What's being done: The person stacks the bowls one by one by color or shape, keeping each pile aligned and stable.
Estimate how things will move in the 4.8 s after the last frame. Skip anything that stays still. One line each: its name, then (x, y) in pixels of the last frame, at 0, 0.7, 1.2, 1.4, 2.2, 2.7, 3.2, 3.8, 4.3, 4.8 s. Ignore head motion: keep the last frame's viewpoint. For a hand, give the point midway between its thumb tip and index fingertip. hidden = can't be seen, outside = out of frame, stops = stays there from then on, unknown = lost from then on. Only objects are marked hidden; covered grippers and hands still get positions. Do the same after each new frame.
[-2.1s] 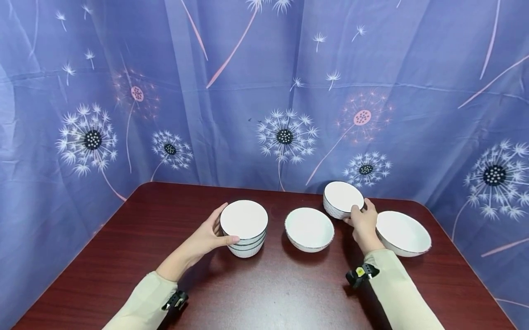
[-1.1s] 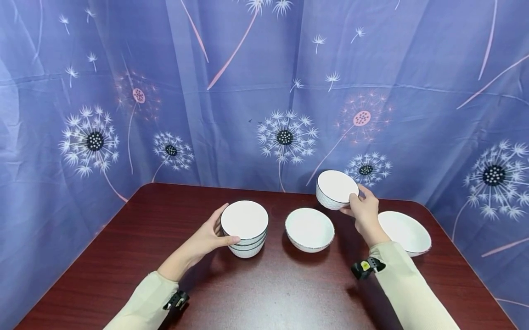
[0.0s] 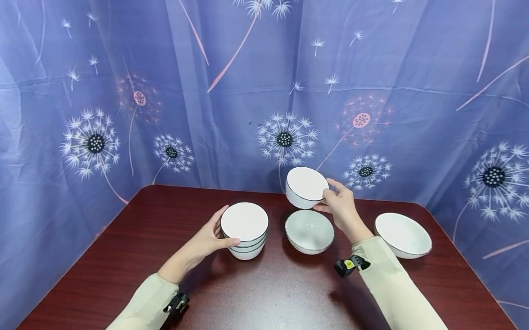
small white bowl with dark rim: (307, 187) (288, 187) (274, 188) (269, 189) (249, 202) (241, 211) (241, 215) stops
right hand: (331, 185) (310, 184) (296, 183) (291, 184) (271, 195) (264, 201) (263, 203) (264, 206) (265, 208) (266, 209)

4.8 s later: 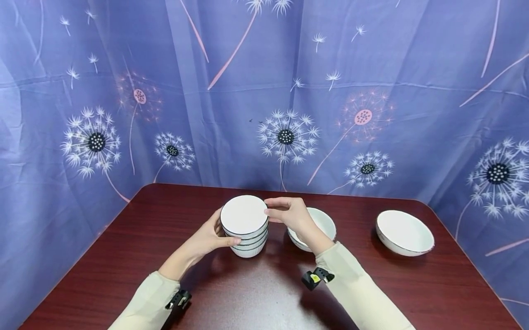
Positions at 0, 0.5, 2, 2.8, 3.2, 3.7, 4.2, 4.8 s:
left hand: (239, 220) (237, 217) (280, 203) (306, 218) (305, 220) (301, 220) (297, 222) (295, 227)
right hand: (267, 208) (277, 205) (351, 200) (392, 207) (411, 210) (429, 213) (433, 220) (429, 227)

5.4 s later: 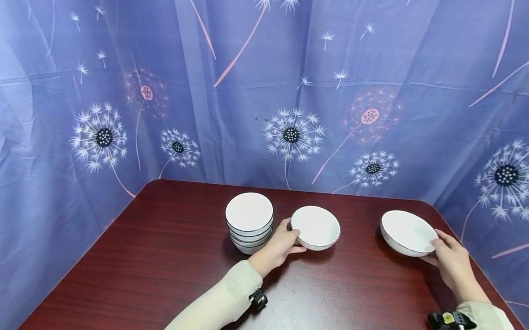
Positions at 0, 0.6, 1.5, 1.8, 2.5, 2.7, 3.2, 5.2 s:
shallow white bowl: (316, 227) (316, 228) (319, 233) (316, 237) (315, 240) stops
shallow white bowl: (409, 233) (410, 233) (410, 233) (410, 233) (410, 232) (410, 233) (410, 232) (400, 225)
left hand: (299, 225) (299, 225) (300, 229) (298, 232) (297, 236) (297, 235) (302, 231) (304, 238)

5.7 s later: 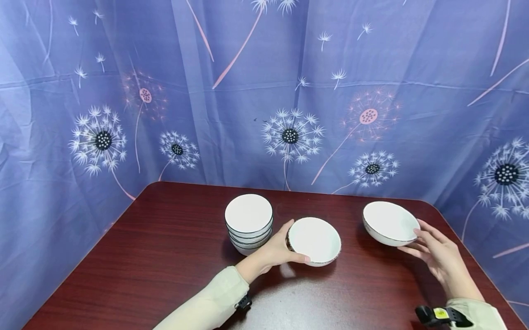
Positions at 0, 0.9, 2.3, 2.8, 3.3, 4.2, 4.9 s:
shallow white bowl: (391, 224) (370, 213) (344, 211) (332, 216) (324, 220) (316, 232) (314, 235)
right hand: (419, 226) (395, 214) (366, 206) (354, 209) (344, 213) (338, 223) (336, 224)

